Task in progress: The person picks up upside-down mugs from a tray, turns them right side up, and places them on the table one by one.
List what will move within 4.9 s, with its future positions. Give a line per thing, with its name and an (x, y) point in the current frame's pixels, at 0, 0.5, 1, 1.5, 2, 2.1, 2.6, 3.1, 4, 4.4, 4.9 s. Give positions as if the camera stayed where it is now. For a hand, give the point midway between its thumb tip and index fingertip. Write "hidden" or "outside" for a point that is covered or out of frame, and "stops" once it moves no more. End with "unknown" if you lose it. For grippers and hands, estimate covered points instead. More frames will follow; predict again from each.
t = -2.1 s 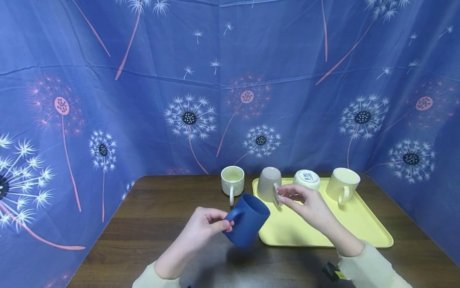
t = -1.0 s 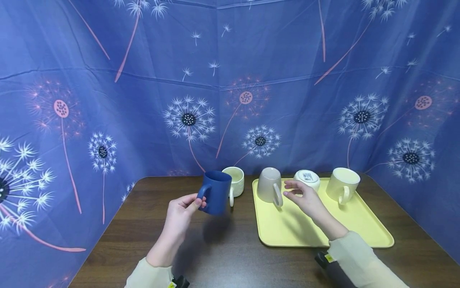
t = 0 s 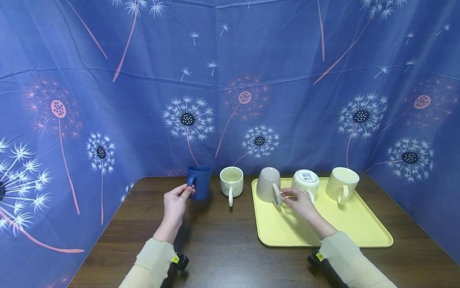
left hand: (195, 186) (198, 181) (201, 179) (204, 179) (204, 184) (204, 186) (203, 192) (203, 199) (199, 202) stops

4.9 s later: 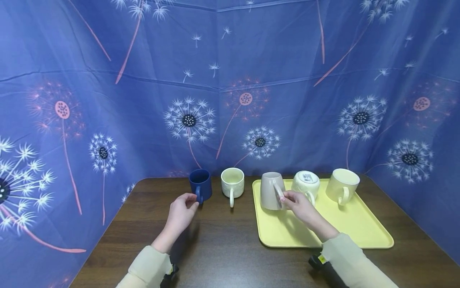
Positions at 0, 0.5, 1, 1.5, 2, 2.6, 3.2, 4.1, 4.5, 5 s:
tall gray mug: (272, 191) (273, 195) (273, 197) (272, 202) (271, 211) (266, 225) (264, 240) (260, 252) (259, 252) (258, 249)
left hand: (200, 201) (205, 199) (214, 197) (224, 197) (238, 200) (255, 212) (265, 225) (264, 234) (263, 237) (259, 232)
right hand: (285, 200) (286, 200) (287, 199) (288, 204) (288, 211) (283, 223) (277, 232) (274, 241) (272, 242) (270, 235)

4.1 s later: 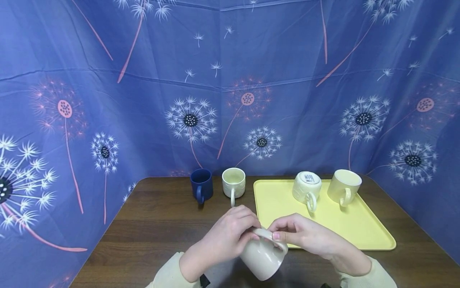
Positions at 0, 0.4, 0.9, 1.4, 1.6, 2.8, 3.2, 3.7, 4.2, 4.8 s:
tall gray mug: (262, 253) (260, 253) (259, 249) (258, 244) (257, 240) (264, 236) (266, 236) (270, 238) (271, 242) (270, 247)
left hand: (266, 235) (264, 238) (261, 233) (257, 227) (255, 224) (258, 223) (259, 224) (260, 231) (258, 232) (264, 241)
right hand: (275, 242) (274, 243) (272, 236) (276, 230) (276, 230) (278, 220) (278, 219) (277, 220) (273, 226) (271, 232)

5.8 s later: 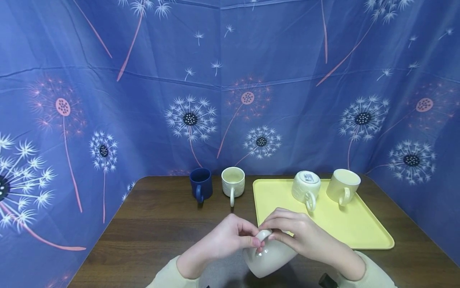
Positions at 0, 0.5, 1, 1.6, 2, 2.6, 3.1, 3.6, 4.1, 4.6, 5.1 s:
tall gray mug: (269, 253) (269, 253) (268, 244) (254, 223) (239, 212) (217, 201) (198, 191) (181, 185) (172, 182) (170, 179) (173, 178)
left hand: (268, 248) (269, 249) (264, 245) (246, 228) (230, 217) (209, 206) (189, 197) (173, 189) (166, 184) (166, 180) (170, 179)
right hand: (270, 237) (268, 236) (274, 224) (292, 201) (304, 193) (316, 192) (322, 194) (324, 198) (322, 200) stops

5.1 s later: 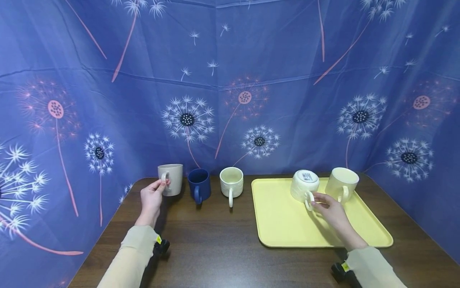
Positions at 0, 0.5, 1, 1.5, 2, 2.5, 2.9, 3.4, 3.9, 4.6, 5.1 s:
white embossed mug: (305, 186) (305, 186) (305, 187) (306, 189) (304, 192) (304, 197) (304, 198) (302, 195) (299, 194) (289, 197) (280, 203)
left hand: (168, 181) (169, 183) (168, 188) (165, 194) (165, 203) (163, 200) (160, 197) (168, 197) (177, 198) (200, 191) (219, 193)
right hand: (319, 200) (317, 205) (317, 205) (319, 203) (318, 203) (318, 202) (320, 201) (318, 199) (316, 198) (311, 206) (305, 211)

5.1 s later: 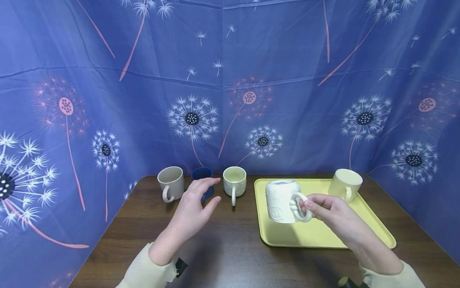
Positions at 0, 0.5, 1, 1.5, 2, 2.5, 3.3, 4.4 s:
white embossed mug: (285, 202) (277, 210) (271, 222) (266, 230) (267, 236) (265, 240) (264, 238) (260, 233)
left hand: (223, 191) (243, 199) (261, 213) (270, 219) (277, 223) (274, 226) (270, 224) (260, 217)
right hand: (308, 210) (301, 215) (294, 224) (290, 229) (286, 230) (282, 230) (278, 224) (279, 219)

